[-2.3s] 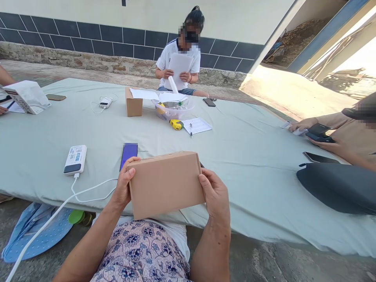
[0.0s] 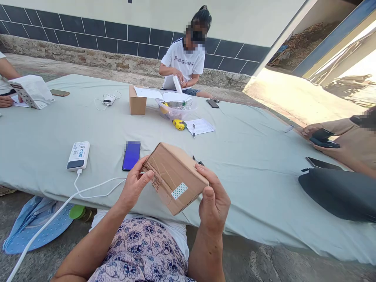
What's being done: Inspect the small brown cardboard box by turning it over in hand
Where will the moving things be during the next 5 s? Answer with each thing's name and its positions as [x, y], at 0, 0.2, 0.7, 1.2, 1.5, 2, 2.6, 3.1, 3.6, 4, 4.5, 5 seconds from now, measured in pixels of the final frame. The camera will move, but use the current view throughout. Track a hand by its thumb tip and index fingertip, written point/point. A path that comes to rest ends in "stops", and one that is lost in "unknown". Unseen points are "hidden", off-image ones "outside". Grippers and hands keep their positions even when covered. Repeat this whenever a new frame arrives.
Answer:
small brown cardboard box with black scribbles: [175, 177] [175, 176] [165, 172] [168, 175] [182, 185] [176, 177] [186, 164] [190, 175] [186, 165] [176, 156] [168, 160] [164, 160]
left hand: [152, 169]/[152, 157] [155, 171]/[150, 157] [141, 160]/[141, 153] [149, 159]/[154, 152] [168, 174]/[176, 164] [161, 166]/[161, 162] [164, 179]/[168, 162] [155, 175]/[152, 162] [166, 178]/[163, 161] [158, 167]/[155, 154] [158, 171]/[152, 155] [164, 178]/[153, 157]
right hand: [206, 185]/[195, 170] [212, 178]/[198, 169] [186, 187]/[182, 170] [192, 201]/[193, 171] [200, 186]/[205, 165] [194, 188]/[191, 175] [169, 187]/[161, 172] [216, 170]/[224, 163] [207, 173]/[213, 166] [192, 177]/[198, 162] [185, 174]/[185, 163] [186, 168]/[195, 154]

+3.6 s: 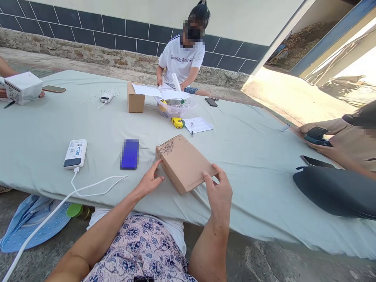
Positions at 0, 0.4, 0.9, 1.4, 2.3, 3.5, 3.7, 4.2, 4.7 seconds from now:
small brown cardboard box with black scribbles: [184, 164] [174, 154] [166, 158] [163, 159] [172, 162] [168, 162] [170, 161] [167, 164] [167, 165]
left hand: [164, 176]/[161, 160] [156, 165]/[153, 153] [156, 170]/[150, 154] [162, 176]/[151, 156] [165, 181]/[158, 159] [166, 179]/[152, 157] [163, 179]/[149, 155] stops
right hand: [205, 171]/[211, 164] [190, 175]/[196, 161] [183, 173]/[183, 162] [184, 167]/[193, 153] [180, 150]/[181, 142] [177, 152]/[180, 141] [184, 150]/[183, 139] [190, 158]/[192, 155] [194, 168]/[195, 166]

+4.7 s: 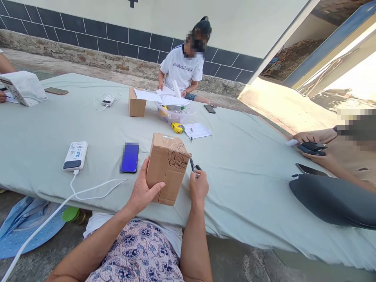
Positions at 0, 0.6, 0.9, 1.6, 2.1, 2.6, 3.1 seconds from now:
black marker pen: [194, 168] [212, 165] [223, 178] [224, 185] [237, 192] [192, 169] [193, 168]
left hand: [161, 181]/[148, 157] [162, 180]/[148, 156] [162, 180]/[149, 156] [162, 179]/[149, 156] [162, 180]/[149, 156] [164, 177]/[151, 154] [165, 172]/[150, 151]
right hand: [194, 172]/[194, 171] [216, 182]/[218, 179] [216, 184]/[224, 177] [220, 185]/[218, 181] [237, 190]/[230, 187] [187, 172]/[187, 169] [169, 182]/[187, 156]

